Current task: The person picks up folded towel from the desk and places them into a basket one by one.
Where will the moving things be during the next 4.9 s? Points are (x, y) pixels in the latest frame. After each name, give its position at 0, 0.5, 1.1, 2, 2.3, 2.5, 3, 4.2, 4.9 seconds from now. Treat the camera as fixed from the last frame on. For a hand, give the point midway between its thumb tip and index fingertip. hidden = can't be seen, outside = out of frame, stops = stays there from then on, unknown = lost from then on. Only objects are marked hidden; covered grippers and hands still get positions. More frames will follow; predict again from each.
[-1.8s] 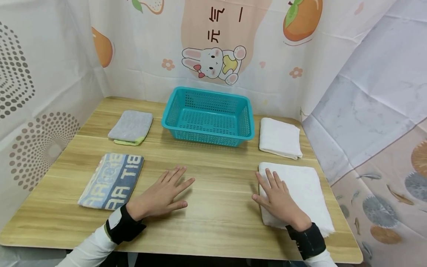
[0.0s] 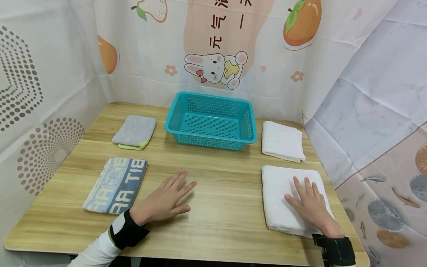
large folded white towel: (297, 200) (297, 200) (297, 200) (297, 200) (296, 200) (294, 201) (290, 201) (279, 200) (274, 200)
right hand: (295, 188) (298, 189) (303, 189) (312, 191) (311, 191) (309, 192) (305, 192) (294, 191) (289, 190)

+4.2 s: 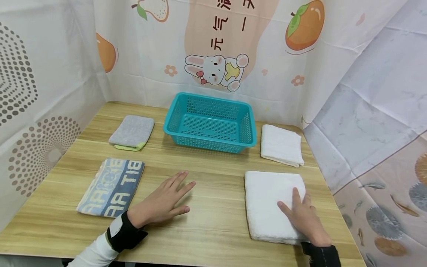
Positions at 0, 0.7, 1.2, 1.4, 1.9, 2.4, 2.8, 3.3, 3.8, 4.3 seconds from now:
large folded white towel: (278, 205) (273, 205) (269, 204) (268, 204) (264, 204) (260, 204) (255, 203) (252, 202) (248, 203) (244, 202)
right hand: (293, 196) (288, 195) (285, 194) (283, 194) (281, 193) (276, 193) (272, 192) (268, 191) (263, 191) (261, 190)

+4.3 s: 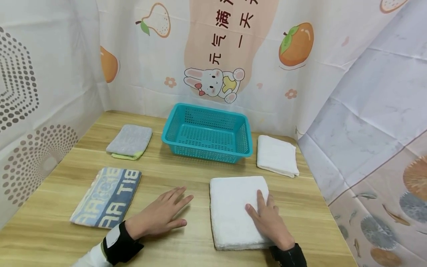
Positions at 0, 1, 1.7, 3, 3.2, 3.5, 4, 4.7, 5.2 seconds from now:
large folded white towel: (241, 211) (232, 212) (226, 213) (215, 216) (214, 216) (214, 216) (212, 218) stops
right hand: (258, 199) (259, 202) (250, 206) (242, 205) (240, 205) (238, 206) (236, 205) stops

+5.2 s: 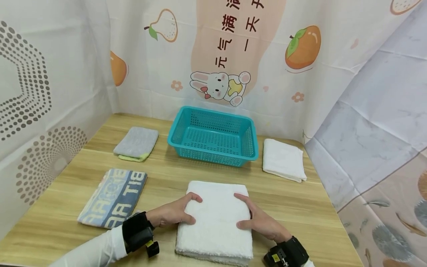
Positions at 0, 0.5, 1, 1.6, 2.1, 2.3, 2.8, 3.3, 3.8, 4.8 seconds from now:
large folded white towel: (216, 221) (215, 220) (216, 220) (217, 212) (217, 209) (217, 207) (217, 203) (218, 198) (218, 192) (219, 178)
left hand: (201, 215) (201, 214) (201, 212) (201, 205) (201, 201) (200, 200) (200, 196) (201, 190) (201, 184) (202, 171)
right hand: (239, 210) (239, 210) (239, 212) (241, 206) (243, 202) (242, 201) (243, 197) (243, 193) (243, 187) (244, 174)

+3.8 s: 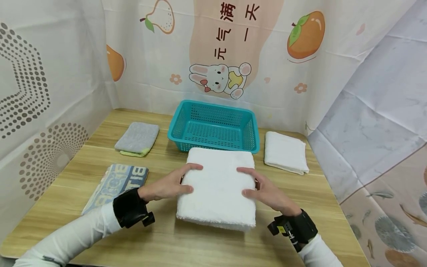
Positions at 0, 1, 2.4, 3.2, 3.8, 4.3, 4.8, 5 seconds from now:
large folded white towel: (218, 186) (219, 173) (220, 155) (222, 141) (220, 145) stops
left hand: (201, 179) (202, 166) (204, 148) (204, 142) (202, 143) stops
right hand: (244, 181) (244, 168) (243, 153) (246, 137) (244, 138) (244, 139) (244, 142) (244, 143)

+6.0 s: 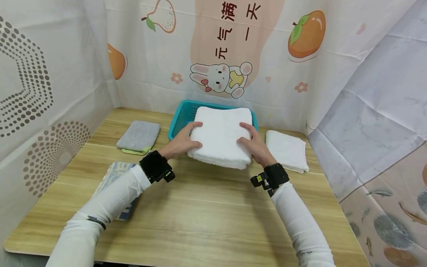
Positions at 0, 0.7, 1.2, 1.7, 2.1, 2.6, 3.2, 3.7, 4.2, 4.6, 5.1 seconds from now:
large folded white towel: (222, 136) (222, 128) (222, 125) (221, 124) (221, 132) (221, 128) (220, 129) (220, 127) (218, 130) stops
left hand: (204, 134) (204, 127) (204, 123) (205, 122) (207, 124) (207, 125) (206, 128) (208, 131) (213, 138) (210, 143) (214, 142)
right hand: (244, 131) (244, 127) (244, 123) (245, 121) (243, 126) (243, 123) (241, 125) (239, 128) (238, 133) (237, 134) (235, 140)

